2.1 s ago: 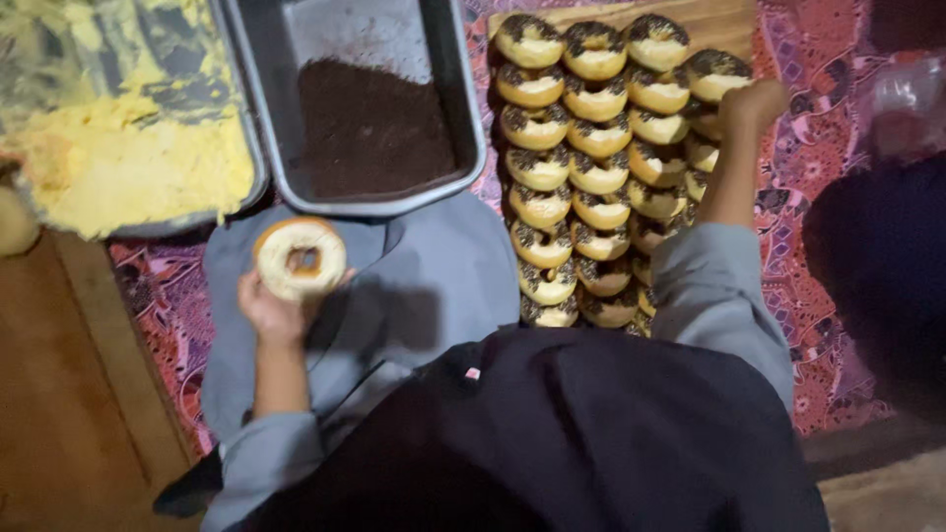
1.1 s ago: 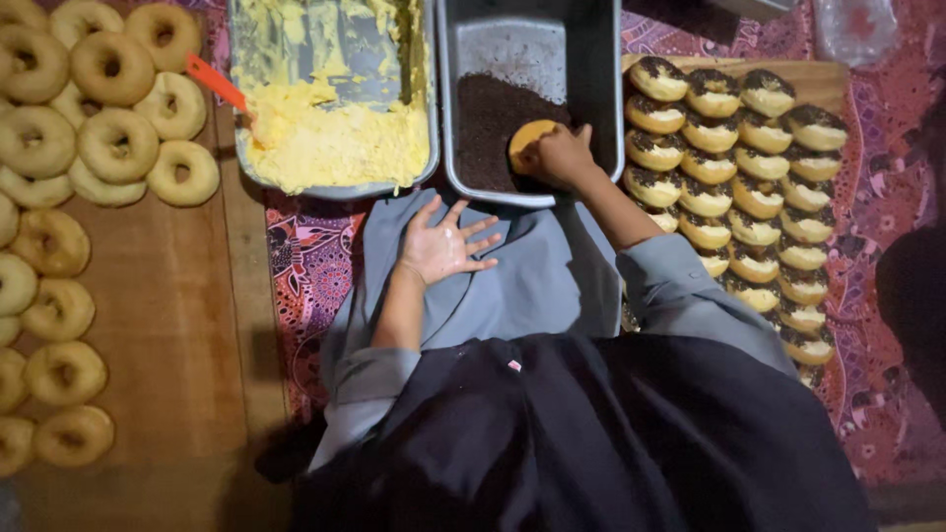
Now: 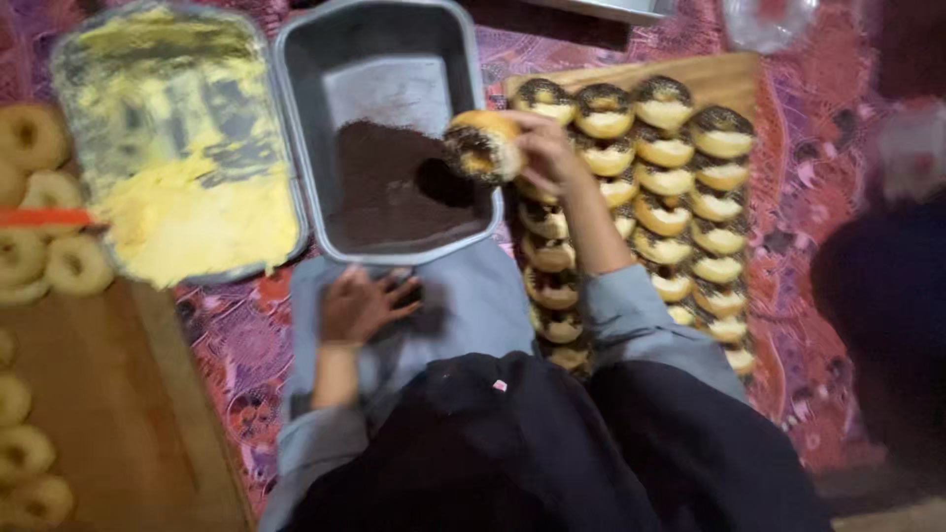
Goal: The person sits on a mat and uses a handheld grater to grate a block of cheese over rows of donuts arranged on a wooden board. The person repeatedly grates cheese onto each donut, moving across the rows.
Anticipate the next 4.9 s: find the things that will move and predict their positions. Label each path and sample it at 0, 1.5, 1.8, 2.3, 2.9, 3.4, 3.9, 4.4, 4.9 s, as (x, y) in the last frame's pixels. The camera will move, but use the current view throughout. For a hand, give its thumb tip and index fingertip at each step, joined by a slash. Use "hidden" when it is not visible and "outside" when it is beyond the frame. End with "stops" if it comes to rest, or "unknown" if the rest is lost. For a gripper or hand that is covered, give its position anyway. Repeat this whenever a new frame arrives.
frosted ring donut: (482, 148) (688, 163) stops
wooden board of sprinkled donuts: (636, 219) (636, 219) (636, 219) (636, 219) (651, 267) (671, 261) (671, 276) (672, 296) (672, 296)
left hand: (347, 266)/(360, 278) (338, 255)/(338, 255) (333, 254)/(333, 254) (340, 254)/(341, 253) (394, 276)/(395, 275) (548, 221)/(542, 237) (582, 265)/(570, 278) (568, 264)/(549, 263) (569, 277)/(552, 279)
right hand: (522, 148)/(498, 131) (709, 167)/(733, 163) (713, 165)/(722, 166) (533, 302)/(538, 300) (608, 389)/(605, 390) (603, 378)/(605, 371) (619, 404)/(624, 401) (639, 422)/(635, 419) outside

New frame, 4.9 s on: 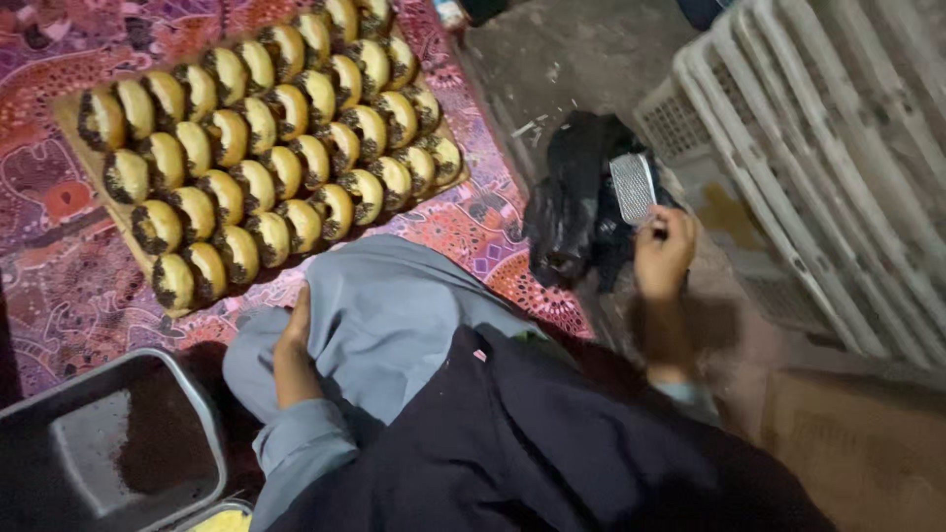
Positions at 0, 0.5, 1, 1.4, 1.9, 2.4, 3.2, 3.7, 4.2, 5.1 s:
metal hand grater: (633, 188) (654, 176) (721, 150) (894, 173) (591, 145) (580, 145) (589, 168) (581, 188) (386, 278) (371, 356)
block of cheese: hidden hidden hidden hidden hidden (659, 218) (678, 224) (706, 267) (647, 249) (506, 230)
black plastic bag: (588, 199) (588, 199) (588, 199) (665, 212) (723, 236) (685, 216) (681, 222) (692, 227) stops
left hand: (301, 285)/(316, 287) (487, 274)/(473, 250) (594, 298)/(609, 234) (638, 150)/(651, 117) (655, 205)/(653, 209) (634, 200)/(631, 213) (640, 230)/(638, 236) (624, 247)/(624, 252) (434, 299)/(428, 297) (397, 374)/(398, 373)
right hand: (636, 226)/(644, 215) (638, 238)/(647, 235) (686, 230)/(702, 228) (812, 240)/(829, 235) (632, 225)/(619, 227) (679, 225)/(684, 216) (677, 232)/(688, 215) (717, 269)/(708, 243) (669, 237)/(645, 205) (522, 228)/(496, 216)

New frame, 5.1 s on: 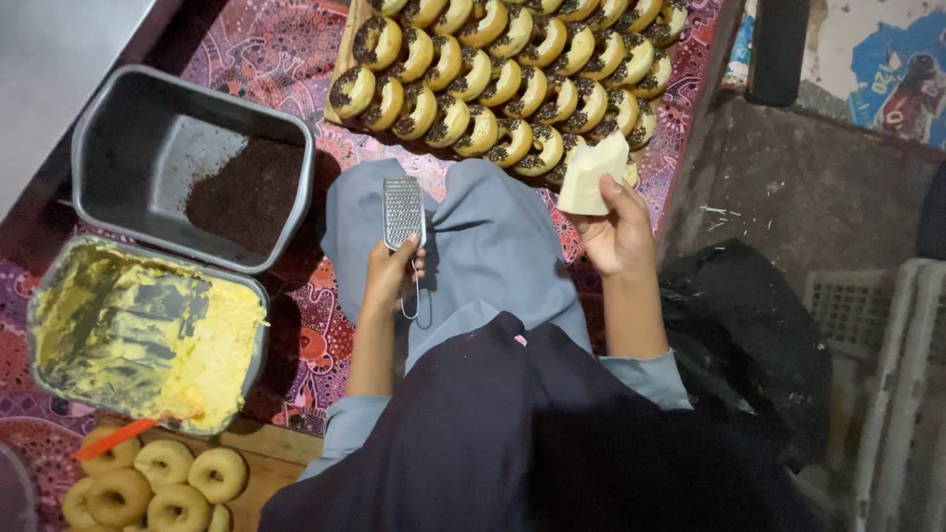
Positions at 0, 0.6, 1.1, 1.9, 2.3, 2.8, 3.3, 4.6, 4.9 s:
metal hand grater: (404, 213) (380, 194) (384, 142) (389, 100) (394, 108) (395, 144) (420, 109) (438, 104) (440, 105)
block of cheese: (594, 174) (459, 177) (432, 131) hidden hidden (409, 74) (447, 91) (457, 91) (458, 90)
left hand: (414, 237)/(415, 238) (389, 218)/(396, 223) (383, 164)/(396, 171) (402, 120)/(407, 138) (406, 128)/(408, 142) (400, 166)/(401, 189) (420, 135)/(430, 145) (448, 132)/(449, 143) (451, 135)/(451, 146)
right hand: (611, 177)/(595, 157) (495, 186)/(482, 172) (419, 129)/(435, 106) (390, 66)/(405, 50) (398, 69)/(413, 51) (407, 60)/(418, 45) (439, 87)/(448, 68) (456, 82)/(463, 65) (458, 82)/(468, 68)

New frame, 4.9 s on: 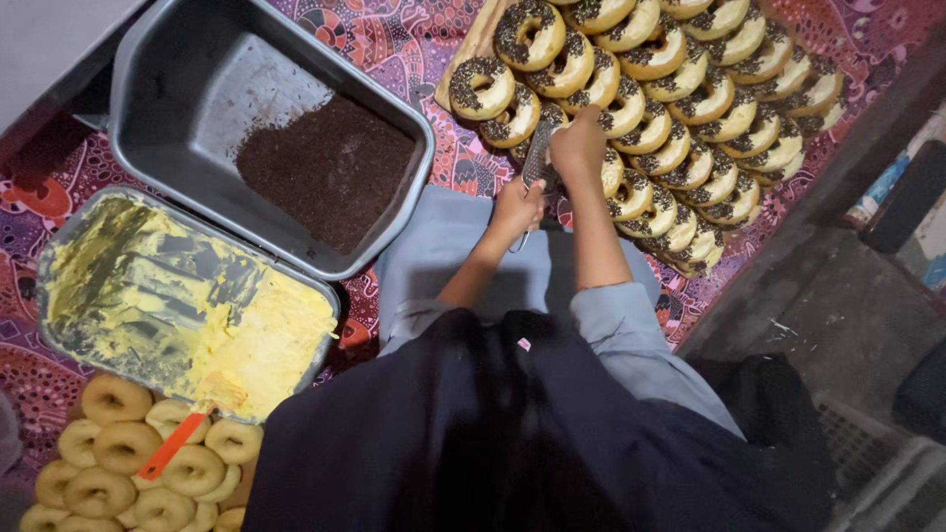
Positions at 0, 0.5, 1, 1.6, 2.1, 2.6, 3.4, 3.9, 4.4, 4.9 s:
metal hand grater: (541, 148) (551, 192) (564, 164) (551, 218) (566, 160) (546, 218) (576, 182) (588, 216) (598, 197) (570, 235)
block of cheese: (562, 136) (594, 144) (591, 146) (635, 169) (588, 146) (605, 154) (600, 156) (646, 183) (626, 172) (646, 199)
left hand: (542, 184)/(538, 195) (546, 222)/(543, 234) (565, 199)/(560, 208) (543, 244)/(541, 256) (567, 193)/(564, 203) (543, 244)/(544, 252) (576, 215)/(570, 227) (576, 245)/(570, 262) (596, 226)/(587, 241) (562, 261)/(556, 271)
right hand: (569, 130)/(584, 119) (601, 138)/(614, 126) (598, 146)/(612, 137) (638, 158)/(650, 147) (594, 144)/(607, 135) (610, 147)/(621, 138) (608, 159)/(618, 148) (650, 175)/(662, 165) (632, 172)/(643, 166) (651, 188)/(659, 184)

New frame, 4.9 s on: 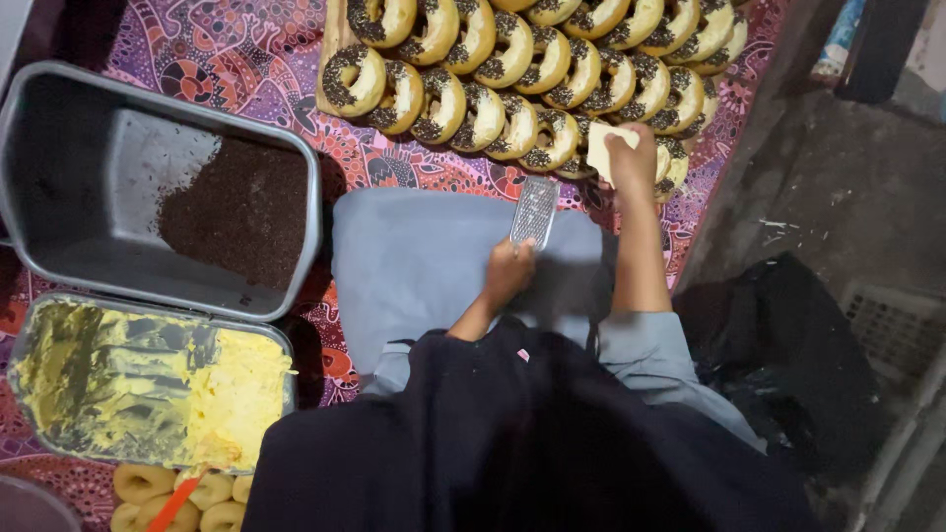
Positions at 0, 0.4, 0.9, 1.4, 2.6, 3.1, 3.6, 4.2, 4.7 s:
metal hand grater: (534, 211) (582, 160) (581, 191) (611, 178) (617, 185) (606, 231) (625, 209) (619, 230) (595, 267)
block of cheese: (608, 149) (611, 160) (604, 135) (645, 175) (636, 181) (631, 173) (653, 212) (647, 188) (670, 208)
left hand: (531, 242)/(529, 252) (578, 193)/(574, 211) (582, 219)/(579, 234) (607, 212)/(601, 237) (613, 215)/(607, 234) (598, 263)/(592, 267) (618, 239)/(610, 260) (614, 253)/(604, 256) (580, 291)/(573, 305)
right hand: (609, 137)/(618, 128) (614, 155)/(626, 141) (609, 135)/(621, 122) (651, 167)/(665, 153) (640, 176)/(655, 164) (640, 162)/(651, 155) (657, 204)/(672, 195) (646, 184)/(662, 176) (688, 203)/(687, 192)

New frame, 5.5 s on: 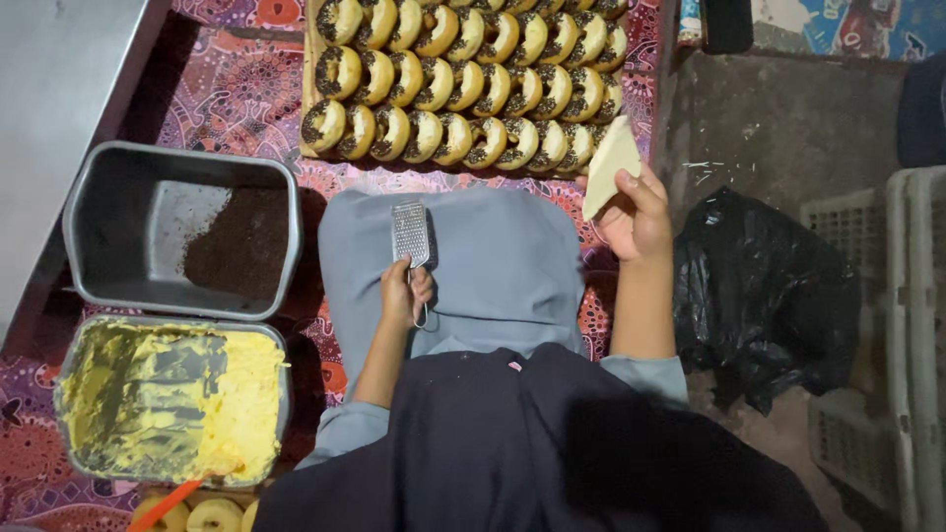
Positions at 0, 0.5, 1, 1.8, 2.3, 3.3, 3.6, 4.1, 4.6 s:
metal hand grater: (409, 233) (429, 240) (431, 241) (433, 174) (424, 93) (443, 134) (447, 96) (462, 153) (473, 97)
block of cheese: (610, 167) (628, 222) (582, 205) (479, 153) (422, 76) (466, 69) (454, 82) (456, 84) (489, 79)
left hand: (410, 256)/(418, 271) (423, 262)/(428, 276) (425, 262)/(429, 275) (435, 203)/(444, 215) (434, 123)/(444, 132) (447, 163)/(454, 181) (460, 124)/(463, 142) (465, 179)/(470, 197) (483, 121)/(485, 141)
right hand: (626, 177)/(613, 146) (655, 220)/(638, 201) (584, 205)/(586, 169) (474, 141)/(477, 126) (425, 76)/(430, 60) (459, 59)/(465, 50) (457, 76)/(464, 57) (452, 70)/(461, 60) (487, 63)/(496, 46)

